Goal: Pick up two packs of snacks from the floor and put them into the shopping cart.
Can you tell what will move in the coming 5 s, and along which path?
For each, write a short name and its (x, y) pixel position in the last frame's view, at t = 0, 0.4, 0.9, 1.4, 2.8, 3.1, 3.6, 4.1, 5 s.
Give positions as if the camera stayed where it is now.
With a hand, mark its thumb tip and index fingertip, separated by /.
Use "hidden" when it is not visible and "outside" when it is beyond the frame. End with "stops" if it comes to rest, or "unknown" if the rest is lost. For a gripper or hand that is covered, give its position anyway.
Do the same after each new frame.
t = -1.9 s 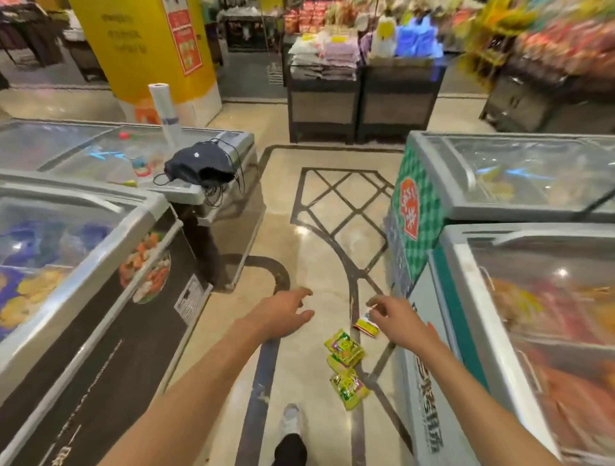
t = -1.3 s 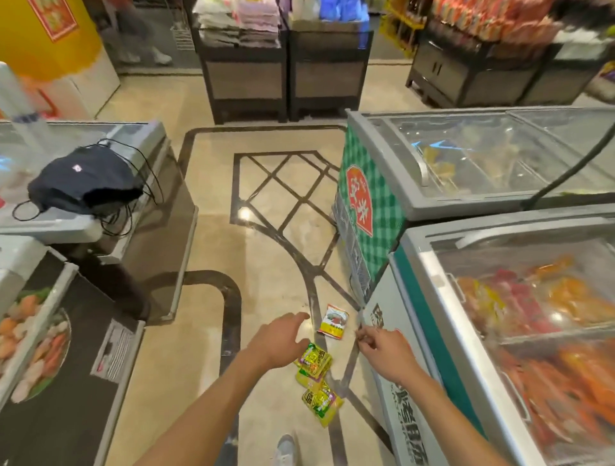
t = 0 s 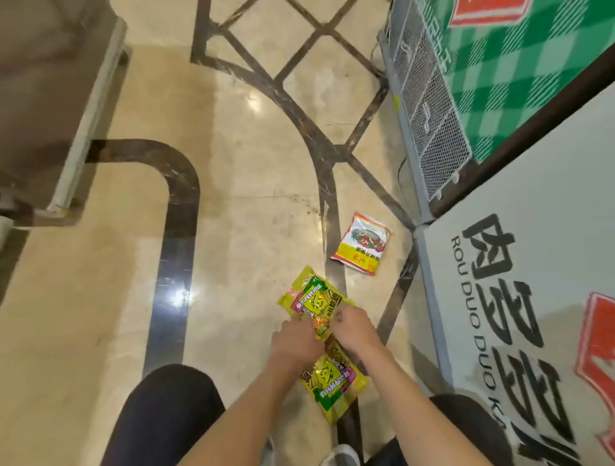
yellow-green snack pack: (314, 299) (308, 297) (322, 284) (355, 163) hidden hidden hidden hidden hidden
yellow-green snack pack: hidden (307, 332) (314, 317) (249, 167) hidden hidden hidden hidden hidden
left hand: (321, 341)/(309, 319) (331, 355)/(299, 310) (326, 331)/(304, 298) (277, 230)/(249, 173) unknown
right hand: (333, 322)/(332, 319) (306, 327)/(320, 288) (314, 308)/(339, 279) (334, 225)/(395, 145) unknown

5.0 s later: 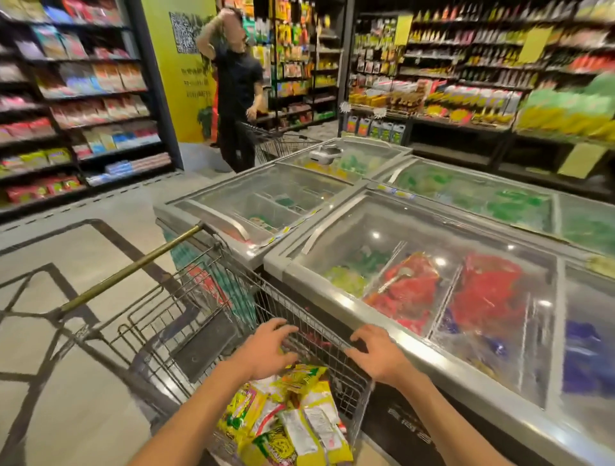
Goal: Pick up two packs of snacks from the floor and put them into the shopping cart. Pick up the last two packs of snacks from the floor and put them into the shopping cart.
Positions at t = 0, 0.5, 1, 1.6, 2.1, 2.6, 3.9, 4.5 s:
left hand: (298, 355)/(296, 327) (347, 394)/(362, 363) outside unknown
right hand: (347, 347)/(353, 344) (426, 435)/(426, 422) outside unknown

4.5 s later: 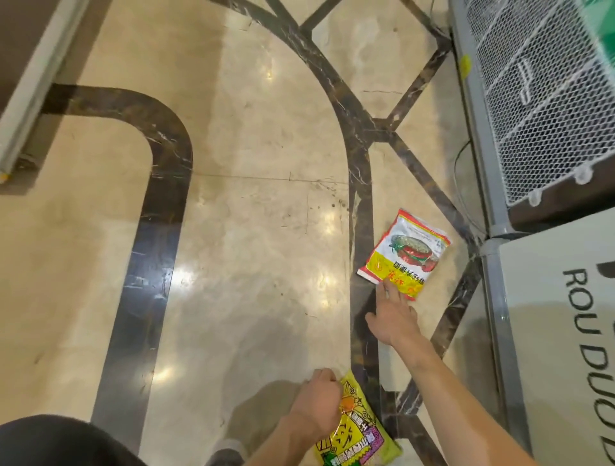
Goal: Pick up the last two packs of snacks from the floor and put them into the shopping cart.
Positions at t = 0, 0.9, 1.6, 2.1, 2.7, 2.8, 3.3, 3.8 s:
yellow-green snack pack: (352, 429) (341, 394) (336, 250) hidden hidden hidden hidden hidden
white, red and yellow snack pack: (406, 255) (396, 263) (480, 195) hidden hidden hidden hidden hidden
left hand: (327, 403)/(334, 390) (326, 363)/(329, 347) (297, 268)/(334, 252) unknown
right hand: (368, 311)/(382, 280) (374, 312)/(372, 294) (446, 254)/(459, 209) unknown

